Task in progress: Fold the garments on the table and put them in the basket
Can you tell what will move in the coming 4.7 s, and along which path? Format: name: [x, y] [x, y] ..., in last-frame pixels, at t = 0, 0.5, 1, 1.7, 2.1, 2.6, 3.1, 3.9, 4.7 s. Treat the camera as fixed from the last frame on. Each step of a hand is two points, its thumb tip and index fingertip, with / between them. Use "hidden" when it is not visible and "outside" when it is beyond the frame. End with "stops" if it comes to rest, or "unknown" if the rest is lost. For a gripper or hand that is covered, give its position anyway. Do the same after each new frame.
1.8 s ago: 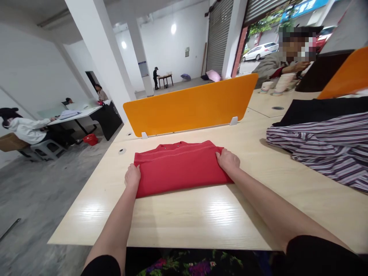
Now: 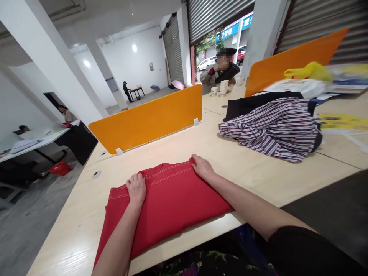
red shirt with white stitching: [167, 207] [167, 206] [167, 205] [134, 220] [134, 221] [138, 226] [138, 238] [141, 230] [137, 273]
left hand: [143, 177]/[142, 177] [169, 192]/[167, 181] [169, 201]/[164, 188] [173, 269]/[165, 246] [171, 265]/[161, 249] [149, 275]/[145, 265] [97, 256]/[98, 250] [98, 230]/[101, 234] outside
right hand: [194, 163]/[192, 158] [200, 161]/[205, 159] [200, 191]/[198, 186] [105, 240]/[108, 233] [115, 246]/[110, 231] [133, 199]/[140, 187] [151, 202]/[154, 200] [122, 221]/[117, 211] [153, 241]/[152, 231]

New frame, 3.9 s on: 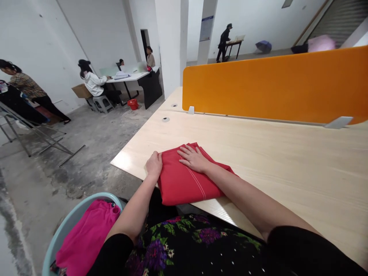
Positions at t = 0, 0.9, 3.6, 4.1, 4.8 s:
red shirt with white stitching: [190, 176] [187, 196] hidden hidden hidden
striped button-up shirt: hidden hidden outside [208, 163] [224, 166]
left hand: [161, 154]/[160, 157] [154, 207]/[154, 190] [178, 154]/[177, 153] [181, 157]/[180, 152] [191, 160]/[189, 159]
right hand: [180, 160]/[177, 152] [205, 191]/[203, 184] [362, 156]/[358, 159] [268, 170]/[262, 166] [292, 171]/[296, 169]

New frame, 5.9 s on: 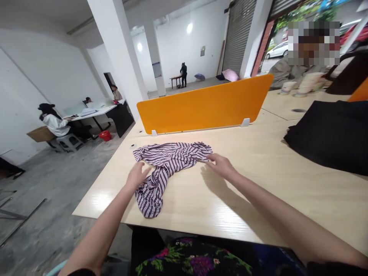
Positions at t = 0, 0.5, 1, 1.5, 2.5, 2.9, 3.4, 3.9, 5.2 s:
striped button-up shirt: [168, 165] [177, 179] [188, 188] [184, 192] [198, 194] [196, 194] [196, 192] [178, 173] [185, 163]
left hand: [150, 167]/[146, 165] [194, 212]/[197, 211] [166, 174]/[167, 176] [162, 179]/[163, 181] [177, 184]/[180, 185] [175, 165]/[172, 159] [167, 154]/[167, 154] [161, 138]/[162, 136] [178, 182]/[178, 185]
right hand: [206, 161]/[204, 159] [191, 192]/[182, 183] [211, 194]/[204, 193] [201, 196]/[197, 194] [250, 175]/[249, 170] [239, 191]/[236, 189] [221, 159]/[223, 158] unknown

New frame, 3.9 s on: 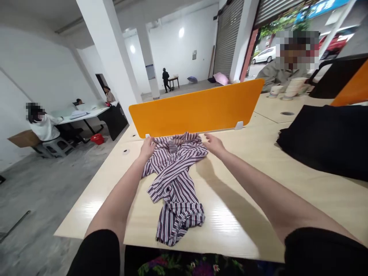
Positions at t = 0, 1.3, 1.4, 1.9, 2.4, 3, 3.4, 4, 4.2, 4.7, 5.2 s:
striped button-up shirt: [174, 180] [181, 171] [180, 170] [168, 180] [177, 196] [182, 198] [184, 199] [187, 195] [190, 195] [186, 194] [185, 196]
left hand: [156, 144]/[157, 142] [174, 192]/[174, 195] [155, 186]/[158, 185] [137, 213]/[137, 203] [166, 247]/[170, 250] [153, 242]/[154, 211] [149, 246]/[151, 214] [190, 227]/[188, 200] [191, 227]/[189, 202] [138, 166]/[140, 163] [129, 159]/[125, 155]

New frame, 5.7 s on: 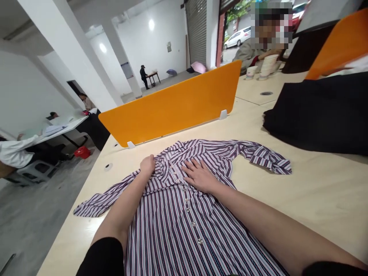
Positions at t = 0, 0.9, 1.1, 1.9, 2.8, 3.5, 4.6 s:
striped button-up shirt: [184, 205] [180, 197] [181, 193] [183, 188] [185, 190] [180, 192] [182, 207]
left hand: [153, 158]/[154, 159] [150, 157]/[153, 156] [159, 157]/[157, 152] [154, 152]/[157, 149] [161, 150]/[159, 146] [128, 161]/[128, 160] [144, 179]/[139, 170]

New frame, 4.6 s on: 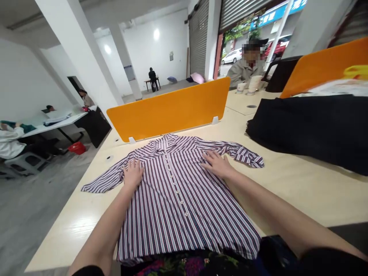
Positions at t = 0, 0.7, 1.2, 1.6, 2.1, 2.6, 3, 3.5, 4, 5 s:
left hand: [144, 169]/[139, 162] [173, 226]/[173, 201] [192, 194]/[189, 179] unknown
right hand: [202, 164]/[202, 156] [230, 197]/[224, 187] [249, 148]/[246, 146] [222, 121]/[218, 121] [187, 151]/[185, 152] [193, 153]/[192, 151] [193, 151]/[192, 151] [182, 158]/[182, 151] stops

